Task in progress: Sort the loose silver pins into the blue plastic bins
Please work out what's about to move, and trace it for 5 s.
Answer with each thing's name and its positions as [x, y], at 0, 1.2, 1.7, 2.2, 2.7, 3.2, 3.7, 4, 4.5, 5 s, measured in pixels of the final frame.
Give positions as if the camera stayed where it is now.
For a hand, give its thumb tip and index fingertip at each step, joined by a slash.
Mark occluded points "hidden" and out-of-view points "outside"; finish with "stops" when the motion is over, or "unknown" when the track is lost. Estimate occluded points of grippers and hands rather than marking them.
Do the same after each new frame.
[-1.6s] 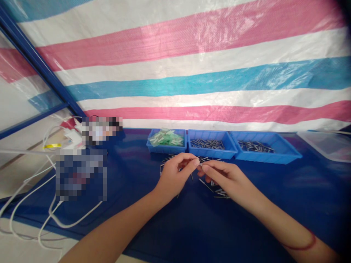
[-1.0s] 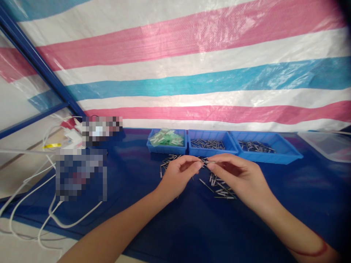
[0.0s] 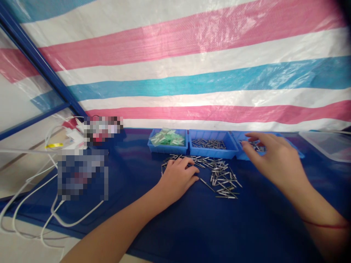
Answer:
silver pin: hidden [204, 165] [202, 169] [210, 150] [269, 137] hidden hidden hidden hidden hidden
silver pin: hidden hidden hidden hidden hidden hidden [199, 169] [201, 168] [202, 163] [207, 167]
left hand: [198, 178]/[199, 175] [206, 170]/[207, 173] [209, 174]/[207, 175] [205, 172]/[203, 163] [199, 180]/[198, 177] [199, 173]/[201, 172] [198, 162]/[199, 156] [201, 164]/[200, 163] [200, 163]/[201, 161] [205, 170]/[207, 171]
right hand: [246, 143]/[245, 135] [207, 168]/[205, 165] [208, 170]/[204, 169] [221, 155]/[216, 159] [278, 140]/[280, 144] [244, 147]/[243, 146] [201, 174]/[201, 182] [203, 173]/[200, 179] [204, 171]/[202, 171] [211, 169]/[211, 170]

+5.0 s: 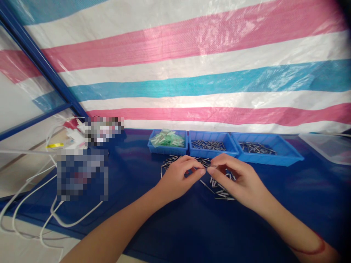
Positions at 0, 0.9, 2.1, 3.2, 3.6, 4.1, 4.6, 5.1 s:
silver pin: hidden hidden [197, 174] [207, 162] [232, 146] hidden hidden hidden
left hand: [204, 172]/[206, 172] [194, 176]/[197, 176] [197, 165]/[200, 157] [198, 164]/[199, 163] [203, 179]/[204, 170] [198, 178]/[200, 172] [194, 174]/[197, 175] [198, 168]/[204, 165]
right hand: [210, 171]/[211, 172] [265, 147]/[270, 146] [197, 177]/[193, 179] [208, 167]/[207, 165] [240, 147]/[239, 146] [259, 145]/[263, 140] [235, 151]/[235, 145] [204, 173]/[200, 168]

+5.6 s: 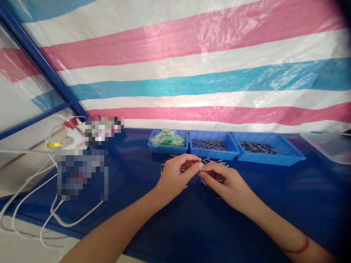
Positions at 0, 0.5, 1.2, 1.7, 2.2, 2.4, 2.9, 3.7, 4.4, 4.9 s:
silver pin: [201, 169] [203, 164] [259, 141] hidden hidden hidden hidden hidden hidden hidden
silver pin: hidden hidden hidden [199, 175] [202, 166] [203, 166] [204, 169] [275, 145] hidden hidden
left hand: [201, 166]/[201, 161] [200, 164]/[201, 162] [201, 181]/[203, 172] [196, 175]/[198, 175] [202, 169]/[203, 167] [205, 171]/[204, 167] [207, 174]/[203, 173] [201, 181]/[201, 178] [199, 171]/[196, 172] [205, 171]/[204, 171]
right hand: [200, 174]/[197, 176] [205, 170]/[205, 169] [261, 144]/[261, 142] [253, 146]/[252, 144] [206, 168]/[203, 167] [206, 169]/[204, 167] [209, 171]/[203, 170] [278, 150]/[285, 157] [225, 158]/[228, 162] [205, 169]/[203, 168]

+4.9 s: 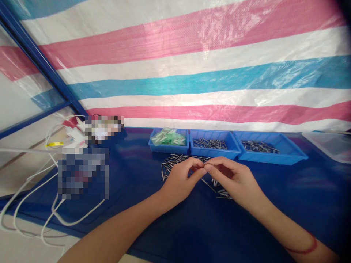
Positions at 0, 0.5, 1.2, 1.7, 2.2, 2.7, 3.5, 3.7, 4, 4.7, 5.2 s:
silver pin: [203, 167] [202, 164] [202, 165] [211, 167] [277, 141] hidden hidden hidden hidden hidden hidden
silver pin: hidden hidden hidden hidden hidden hidden [202, 166] [203, 167] [204, 168] [200, 165] [278, 138]
left hand: [206, 170]/[206, 170] [201, 161]/[196, 156] [200, 159]/[200, 159] [207, 166]/[207, 171] [201, 178]/[201, 173] [190, 172]/[190, 171] [203, 170]/[202, 167] [208, 173]/[204, 170] [207, 172]/[208, 169] [205, 168]/[201, 167] [194, 180]/[185, 176]
right hand: [207, 168]/[205, 167] [206, 168]/[202, 167] [203, 170]/[199, 172] [215, 167]/[216, 172] [281, 145]/[283, 145] [257, 144]/[259, 143] [208, 169]/[205, 166] [207, 168]/[204, 170] [208, 168]/[204, 168] [209, 168]/[203, 167] [263, 144]/[254, 151]

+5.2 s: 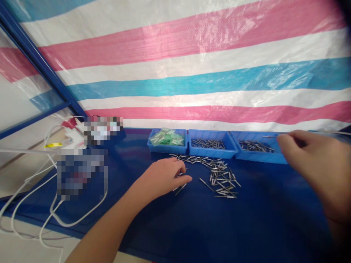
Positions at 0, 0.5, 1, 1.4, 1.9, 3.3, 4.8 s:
silver pin: hidden hidden hidden hidden hidden [206, 167] [275, 148]
pile of loose silver pins: [210, 173] [204, 175] [204, 174] [200, 172] [199, 172] [202, 175] [202, 175]
left hand: [191, 179]/[183, 175] [175, 196]/[170, 159] [180, 190]/[180, 166] [189, 180]/[190, 172] [190, 178]/[189, 176] [206, 171]/[208, 173] [200, 180]/[199, 177]

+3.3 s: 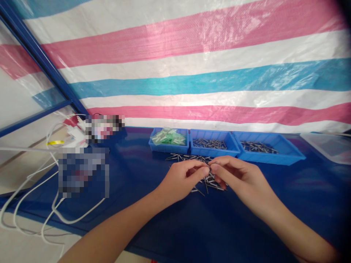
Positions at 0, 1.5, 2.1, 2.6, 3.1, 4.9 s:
silver pin: [209, 167] [279, 148] hidden hidden hidden hidden
left hand: [209, 171]/[211, 173] [202, 180]/[201, 177] [199, 177]/[195, 177] [202, 169]/[203, 170] [203, 165]/[203, 166] [198, 175]/[198, 173]
right hand: [211, 168]/[208, 168] [283, 147]/[291, 153] [231, 153]/[236, 158] [206, 170]/[201, 169] [203, 172]/[200, 170] [278, 149]/[282, 149]

